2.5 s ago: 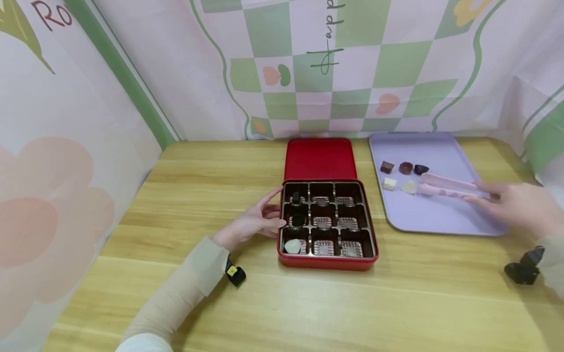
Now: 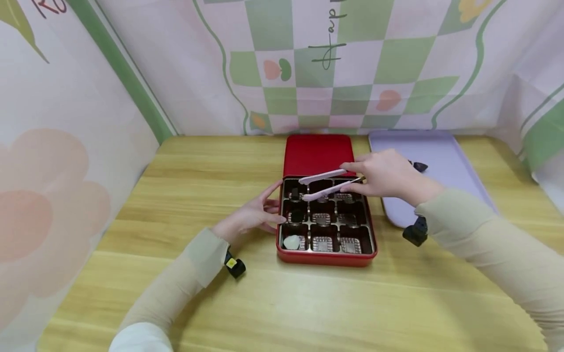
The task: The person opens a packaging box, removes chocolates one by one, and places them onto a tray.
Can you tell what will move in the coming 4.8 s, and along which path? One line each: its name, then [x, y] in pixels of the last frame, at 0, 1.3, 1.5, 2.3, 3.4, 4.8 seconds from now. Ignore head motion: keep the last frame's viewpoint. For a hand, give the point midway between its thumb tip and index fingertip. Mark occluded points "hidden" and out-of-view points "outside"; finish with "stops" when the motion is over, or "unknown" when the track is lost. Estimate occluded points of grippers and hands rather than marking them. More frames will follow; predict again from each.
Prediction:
pink tongs: [331, 184] [308, 187] [308, 187] [313, 187] [346, 187] [427, 198]
dark rectangular chocolate: [294, 194] [294, 194] [293, 195] [293, 189] [323, 187] [398, 196]
right hand: [353, 180] [331, 188] [331, 188] [336, 186] [371, 186] [452, 200]

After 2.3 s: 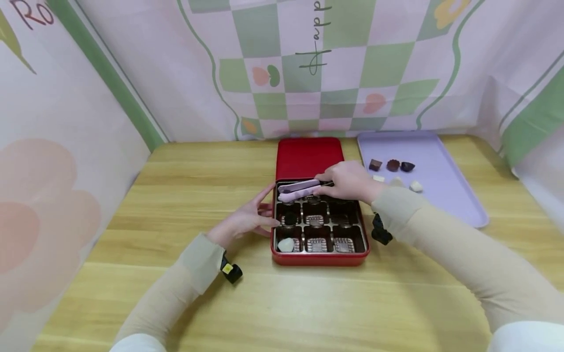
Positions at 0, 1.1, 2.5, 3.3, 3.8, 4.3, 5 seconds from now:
pink tongs: [304, 189] [336, 188] [414, 196] [398, 187] [358, 196] [326, 203] [313, 208]
dark rectangular chocolate: [285, 192] [313, 188] [386, 195] stops
right hand: [327, 186] [359, 186] [437, 197] [421, 191] [381, 197] [350, 199] [335, 202]

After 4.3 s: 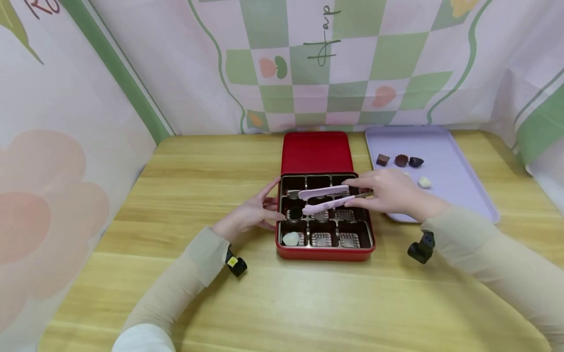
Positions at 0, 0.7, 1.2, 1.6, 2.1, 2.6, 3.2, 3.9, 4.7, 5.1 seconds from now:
pink tongs: [332, 198] [319, 204] [316, 204] [315, 202] [316, 198] [306, 201] [303, 204] [304, 204] [315, 200] [326, 197]
dark rounded chocolate: [295, 213] [295, 213] [295, 213] [295, 213] [295, 213] [295, 213] [291, 212] [291, 211] [295, 205] [301, 199]
right hand: [357, 194] [342, 198] [339, 197] [339, 197] [339, 193] [326, 195] [323, 199] [327, 200] [341, 196] [352, 194]

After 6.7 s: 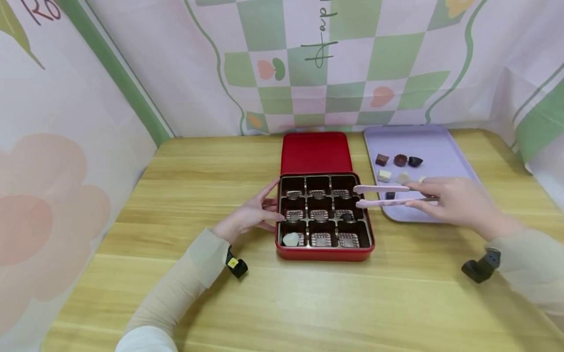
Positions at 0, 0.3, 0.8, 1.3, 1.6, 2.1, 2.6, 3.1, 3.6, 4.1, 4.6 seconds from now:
pink tongs: [392, 196] [377, 198] [360, 198] [355, 202] [356, 202] [364, 196] [387, 188] [428, 187] [447, 190] [444, 192] [428, 188]
dark rounded chocolate: [347, 214] [347, 214] [347, 214] [343, 213] [343, 214] [342, 206] [358, 191] [395, 187] [411, 193] [407, 200] [407, 200]
right hand: [417, 196] [401, 196] [382, 191] [375, 195] [377, 196] [391, 191] [416, 186] [459, 189] [473, 193] [467, 193] [452, 189]

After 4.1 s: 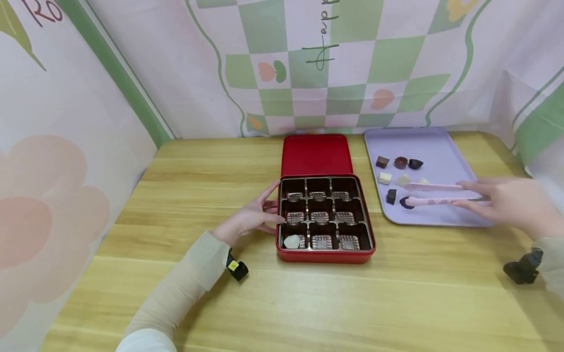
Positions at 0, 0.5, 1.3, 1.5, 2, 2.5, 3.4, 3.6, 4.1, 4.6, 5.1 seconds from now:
pink tongs: [444, 195] [428, 191] [373, 198] [351, 207] [317, 224] [304, 228] [303, 231] [306, 230] [326, 216] [368, 203] [416, 197]
white heart-shaped chocolate: [292, 242] [292, 242] [292, 242] [292, 242] [292, 242] [292, 242] [291, 241] [292, 238] [306, 224] [344, 206] [386, 196]
right hand: [467, 196] [452, 192] [396, 197] [374, 203] [342, 216] [327, 220] [327, 223] [332, 222] [352, 211] [395, 203] [437, 199]

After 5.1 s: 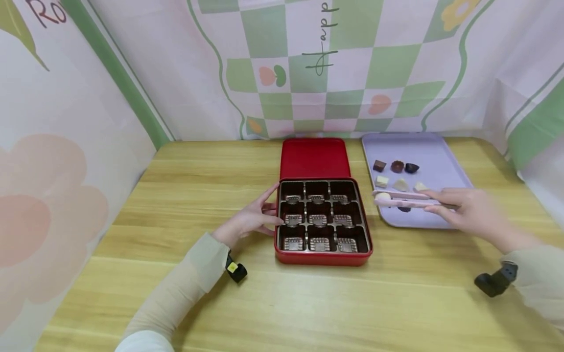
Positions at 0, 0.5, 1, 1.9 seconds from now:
pink tongs: [412, 199] [451, 198] [453, 202] [424, 230]
white heart-shaped chocolate: [383, 198] [424, 194] [424, 202] [429, 197]
right hand: [432, 202] [479, 204] [483, 208] [444, 231]

